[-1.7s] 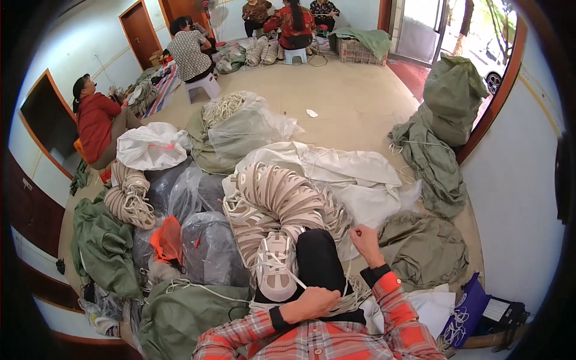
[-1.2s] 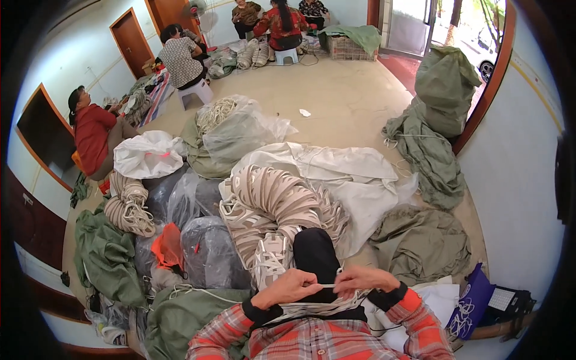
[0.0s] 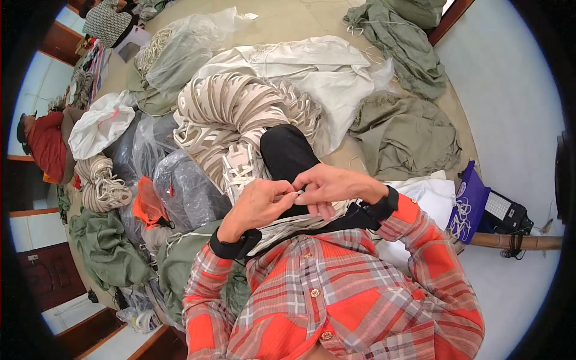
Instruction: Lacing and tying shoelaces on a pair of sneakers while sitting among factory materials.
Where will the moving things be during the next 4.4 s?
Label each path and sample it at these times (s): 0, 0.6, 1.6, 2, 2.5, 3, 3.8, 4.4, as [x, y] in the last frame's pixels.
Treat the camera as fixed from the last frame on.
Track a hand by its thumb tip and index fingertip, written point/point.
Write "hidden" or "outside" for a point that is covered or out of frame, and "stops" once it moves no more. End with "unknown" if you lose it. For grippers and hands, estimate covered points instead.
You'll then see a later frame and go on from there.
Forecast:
beige sneaker upper: [241, 171] [241, 171] [252, 187] [248, 189] [245, 192] [242, 188] [234, 182] [240, 195]
white shoelace: [298, 192] [300, 186] [258, 177] [253, 173] [250, 175] [236, 176] [212, 157] [196, 181]
left hand: [292, 196]/[287, 198] [279, 205]/[274, 207] [247, 160]/[249, 162] [246, 160]/[252, 159] [249, 161]/[251, 162] [227, 158]/[228, 166] [95, 172]/[98, 172] [151, 159]/[156, 157]
right hand: [300, 198]/[298, 195] [330, 176]/[330, 176] [263, 156]/[265, 153] [260, 157]/[262, 154] [259, 159]/[261, 158] [245, 165]/[243, 159] [248, 138]/[243, 135] [226, 188]/[228, 185]

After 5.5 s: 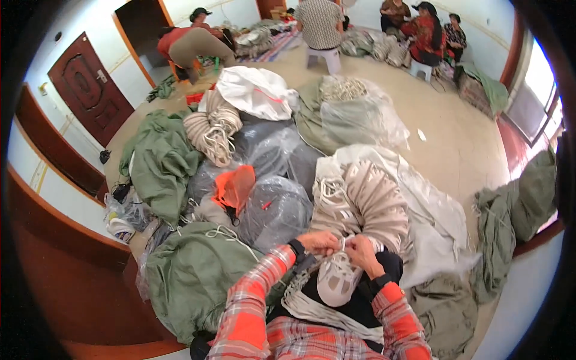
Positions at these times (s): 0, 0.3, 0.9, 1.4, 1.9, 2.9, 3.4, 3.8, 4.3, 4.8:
beige sneaker upper: [338, 274] [341, 267] [338, 266] [336, 255] [338, 263] [340, 262] [339, 263] [339, 264] [333, 265] [339, 270]
red-handled awl: [266, 205] [266, 205] hidden hidden [258, 57] [259, 69] [257, 82] [264, 142] [263, 178] [263, 206]
left hand: [342, 246]/[338, 251] [332, 234]/[333, 239] [268, 207]/[264, 204] [241, 149]/[239, 151] [260, 61]/[263, 67] [261, 75]/[262, 79] [260, 89]/[261, 93] [267, 149]/[267, 154] [277, 218]/[277, 221] [269, 209]/[269, 210]

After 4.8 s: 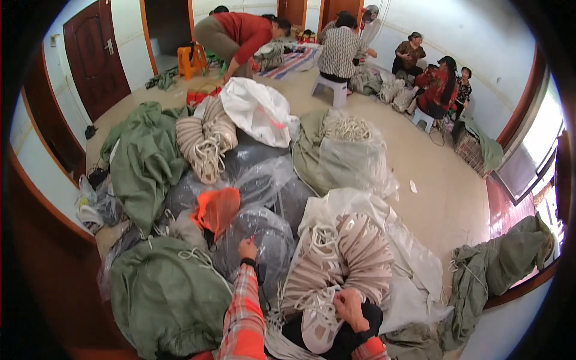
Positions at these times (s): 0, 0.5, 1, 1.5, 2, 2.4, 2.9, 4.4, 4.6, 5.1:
beige sneaker upper: [322, 319] [324, 315] [326, 312] [324, 310] [326, 308] [326, 305] [324, 300] [325, 309] [328, 314] [329, 315]
white shoelace: [322, 308] [325, 303] [326, 303] [325, 302] [326, 302] [326, 300] [324, 296] [329, 293] [339, 300] [340, 300]
red-handled awl: [253, 238] [257, 234] [245, 110] [254, 226] [239, 92] [241, 99] [259, 76] hidden hidden hidden
left hand: [257, 240]/[256, 241] [250, 233]/[250, 234] [240, 113]/[244, 120] [253, 226]/[251, 229] [238, 97]/[241, 100] [240, 98]/[245, 103] [255, 80]/[256, 85] [323, 277]/[325, 274] [329, 292]/[331, 288] [331, 286]/[327, 284]
right hand: [339, 299]/[341, 299] [337, 297]/[338, 295] [339, 297]/[341, 296] [337, 298]/[339, 294] [338, 297]/[341, 294] [340, 296]/[339, 297] [339, 294]/[339, 292] [339, 288]/[341, 287] [362, 293]/[363, 291] [365, 279]/[362, 280]

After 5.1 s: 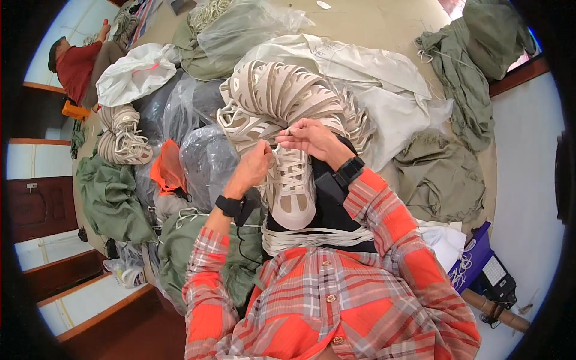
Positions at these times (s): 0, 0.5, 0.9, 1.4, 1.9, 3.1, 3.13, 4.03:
white shoelace: [290, 165] [296, 159] [304, 153] [297, 159] [295, 158] [286, 163] [286, 163] [283, 173]
left hand: [271, 157]/[267, 157] [269, 166]/[270, 166] [281, 160]/[284, 151] [284, 162]/[280, 157] [275, 170]/[274, 164] [255, 171]/[254, 169] [255, 171]/[254, 169] [263, 162]/[264, 168]
right hand: [294, 127]/[292, 129] [389, 109]/[386, 107] [406, 99]/[404, 97] [384, 87]/[382, 86] [327, 103]/[326, 103] [327, 125]/[327, 124] [328, 127]/[329, 124] [286, 152]/[287, 155]

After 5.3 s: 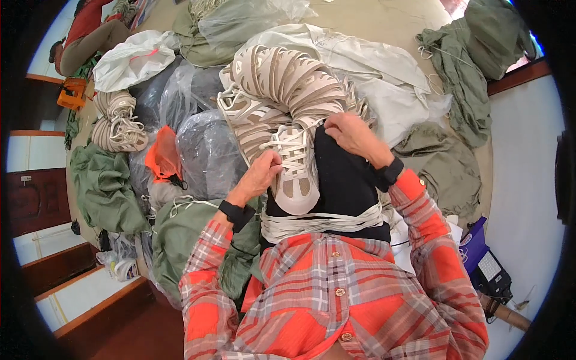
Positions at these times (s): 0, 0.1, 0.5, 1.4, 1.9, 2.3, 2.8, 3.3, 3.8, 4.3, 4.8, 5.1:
white shoelace: [292, 148] [291, 146] [290, 160] [290, 156] [290, 175] [289, 191] [284, 166] [291, 155] [283, 162] [282, 165] [283, 162] [292, 157]
left hand: [280, 170]/[278, 165] [275, 169]/[274, 164] [256, 168]/[256, 172] [162, 229]/[164, 225] [145, 170]/[153, 164] [158, 144]/[162, 137] [273, 169]/[271, 168] [282, 170]/[278, 171] [274, 165]/[272, 169] [276, 167]/[273, 172] [277, 162]/[277, 168] [255, 178]/[259, 184]
right hand: [331, 129]/[330, 126] [331, 135]/[329, 132] [287, 151]/[283, 155] [288, 136]/[295, 142] [277, 171]/[284, 172] [254, 273]/[249, 274] [292, 168]/[292, 168] [293, 168]/[286, 169] [291, 166]/[280, 163] [285, 168]/[285, 170] [282, 164]/[284, 166] [361, 122]/[364, 116]

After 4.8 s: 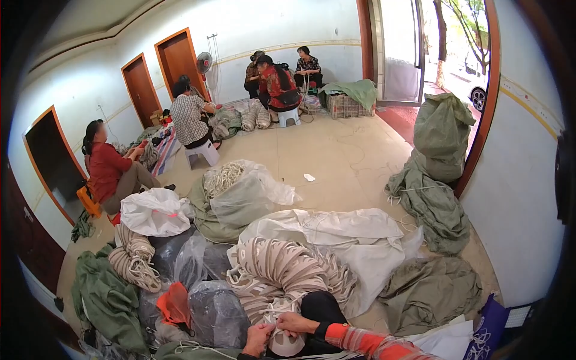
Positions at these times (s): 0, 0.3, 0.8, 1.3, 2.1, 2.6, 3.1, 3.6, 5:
white shoelace: [278, 324] [283, 320] [271, 323] [333, 305] [338, 312] [288, 317] [289, 315] [288, 315] [292, 316]
left hand: [273, 324]/[273, 328] [255, 333]/[258, 337] [207, 327]/[208, 319] [282, 317]/[286, 311] [282, 328]/[282, 321] [279, 320]/[278, 316] [279, 322]/[276, 316] [262, 319]/[268, 324] [268, 324]/[270, 324]
right hand: [277, 325]/[279, 327] [337, 288]/[339, 283] [342, 274]/[337, 274] [489, 201]/[486, 203] [466, 239]/[465, 234] [304, 309]/[303, 307] [301, 298]/[303, 300] [297, 302]/[300, 301] [303, 308]/[303, 308]

